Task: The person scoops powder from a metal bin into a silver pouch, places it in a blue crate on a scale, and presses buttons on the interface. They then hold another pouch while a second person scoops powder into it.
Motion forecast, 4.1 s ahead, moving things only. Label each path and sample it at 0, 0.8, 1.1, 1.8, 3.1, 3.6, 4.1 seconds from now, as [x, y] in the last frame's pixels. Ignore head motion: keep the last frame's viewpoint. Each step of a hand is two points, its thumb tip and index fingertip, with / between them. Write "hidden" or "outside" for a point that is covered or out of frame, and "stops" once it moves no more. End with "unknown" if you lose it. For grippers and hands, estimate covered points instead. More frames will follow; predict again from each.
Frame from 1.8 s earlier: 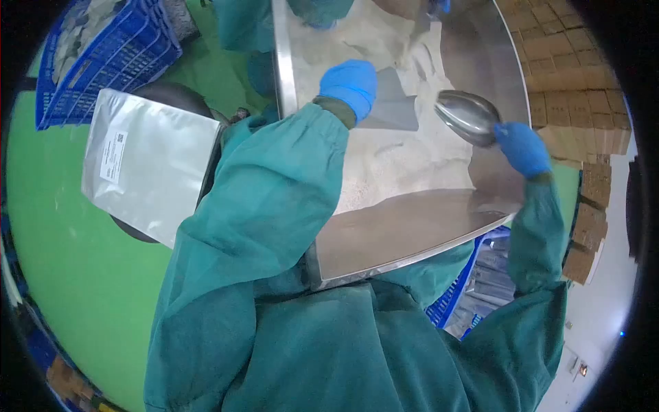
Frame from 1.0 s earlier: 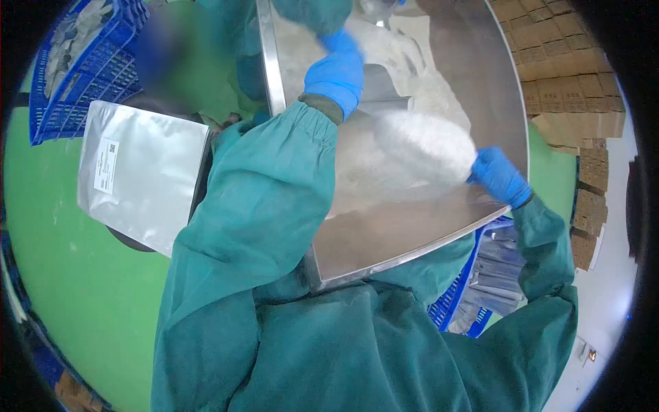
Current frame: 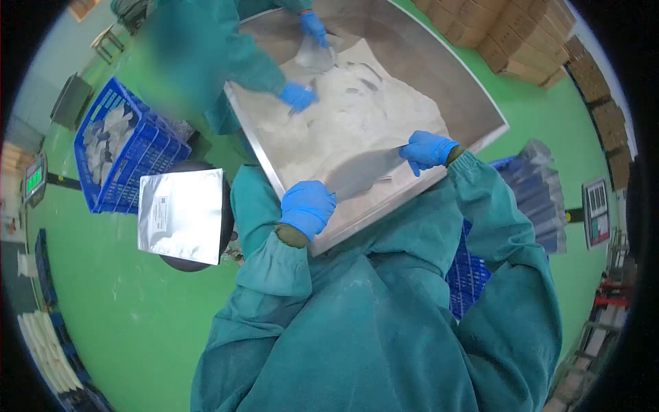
large metal scoop: [385, 138] [350, 178] stops
silver foil pouch: [362, 172] [603, 274] [586, 299] [547, 269] [550, 303] [550, 303] hidden
left hand: [330, 193]/[320, 203] [475, 108]/[451, 109] [414, 98]/[402, 84] [415, 117]/[397, 117] [323, 135]/[308, 102] unknown
right hand: [403, 154]/[417, 169] [623, 274]/[623, 265] [619, 271]/[618, 277] [571, 257]/[569, 265] [545, 194]/[517, 164] unknown

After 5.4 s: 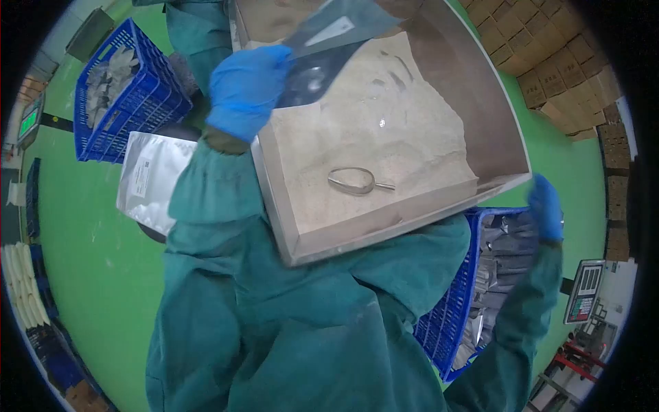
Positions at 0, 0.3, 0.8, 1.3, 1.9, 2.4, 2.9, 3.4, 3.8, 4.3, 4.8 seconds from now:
large metal scoop: [353, 181] [353, 181] [337, 166] [321, 151] [328, 180] [374, 131] [410, 147] [337, 192] [357, 109] [396, 110] hidden
silver foil pouch: [324, 49] [313, 44] [308, 38] [308, 47] [305, 70] [337, 123] [327, 104] [322, 103] [313, 106] [321, 104] [319, 98]
left hand: [288, 59]/[285, 54] [301, 53]/[301, 55] [297, 59]/[298, 56] [297, 58]/[297, 56] [298, 70]/[297, 73] [337, 118]/[331, 115] [311, 96]/[308, 99] [306, 89]/[301, 95] [307, 94]/[307, 96] [305, 92]/[304, 95] [300, 92]/[300, 94]
right hand: [532, 197]/[535, 178] [359, 156]/[368, 153] [388, 97]/[393, 101] [339, 151]/[339, 151] [351, 180]/[354, 181] [419, 133]/[424, 134] [432, 145]/[438, 147] [361, 185]/[363, 185] [402, 108]/[411, 114] [422, 114]/[428, 118] [353, 195]/[356, 195]

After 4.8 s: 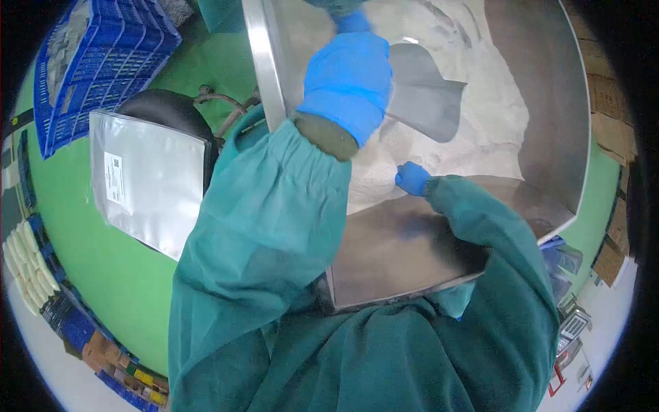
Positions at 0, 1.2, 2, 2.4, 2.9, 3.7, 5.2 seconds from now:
silver foil pouch: [422, 95] [441, 248] hidden outside [494, 342] stops
blue plastic crate: [491, 302] [491, 302] [491, 302] [491, 302] [491, 302] [494, 303] [488, 317]
left hand: [379, 61]/[374, 60] [390, 256]/[379, 240] unknown
right hand: [396, 178]/[398, 176] [492, 243]/[489, 238] unknown

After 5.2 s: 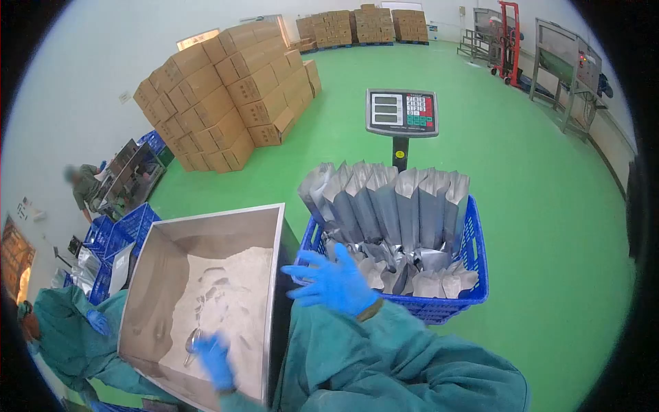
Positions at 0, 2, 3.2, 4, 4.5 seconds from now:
large metal scoop: hidden hidden [211, 302] [235, 261] [283, 303]
silver foil pouch: hidden [152, 391] [180, 338] [191, 351] [186, 342]
left hand: [222, 344]/[208, 330] outside [163, 355]/[163, 356] stops
right hand: [339, 243]/[297, 257] [374, 121]/[373, 126] [218, 300]/[223, 297] [243, 258]/[246, 257] [271, 288]/[276, 284]

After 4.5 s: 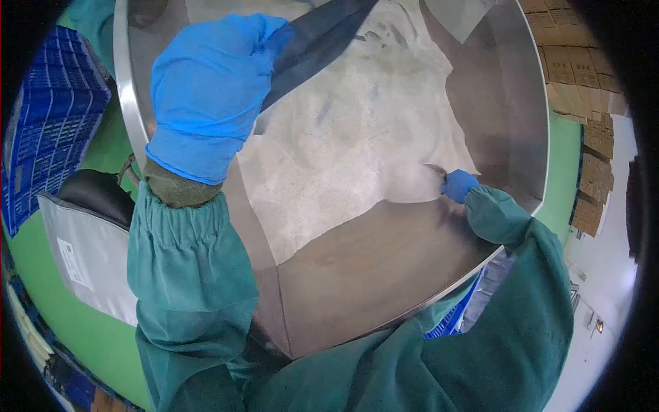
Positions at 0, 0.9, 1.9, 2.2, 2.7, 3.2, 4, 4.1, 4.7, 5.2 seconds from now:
large metal scoop: [422, 182] hidden [460, 100] [354, 148] [401, 158] [468, 106] [409, 155] [421, 118] [367, 181] [367, 181]
silver foil pouch: [314, 43] [336, 64] [335, 174] [332, 129] [328, 142] [324, 140] [329, 150] [314, 133] [396, 248] [487, 407]
left hand: [282, 36]/[275, 27] [286, 65]/[270, 69] [301, 144]/[298, 139] [268, 103]/[263, 107] [265, 101]/[262, 97] [268, 118]/[269, 115] [273, 109]/[270, 110] [274, 115]/[273, 114] [336, 245]/[325, 230] outside
right hand: [448, 171]/[451, 173] [359, 203]/[359, 195] [504, 177]/[508, 173] [371, 166]/[371, 161] [449, 234]/[449, 228] [509, 184]/[513, 182] [459, 234]/[459, 235] [478, 219]/[480, 218] [443, 257]/[456, 226] [534, 366]/[524, 361]

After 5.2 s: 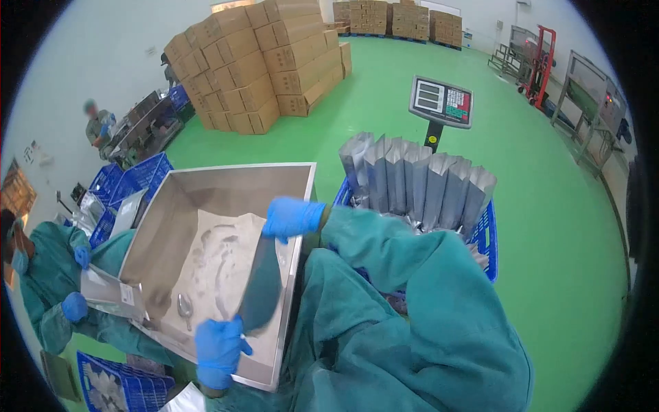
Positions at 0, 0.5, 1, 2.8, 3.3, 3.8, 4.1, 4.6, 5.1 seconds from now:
large metal scoop: [289, 298] [289, 298] [289, 298] [289, 298] [289, 298] [289, 298] [289, 298] [254, 226] [274, 330]
silver foil pouch: [262, 283] [309, 222] [342, 180] hidden hidden hidden hidden hidden hidden
silver foil pouch: [185, 401] [185, 401] [185, 401] [185, 401] outside [167, 350] [179, 273] [186, 287] [190, 286]

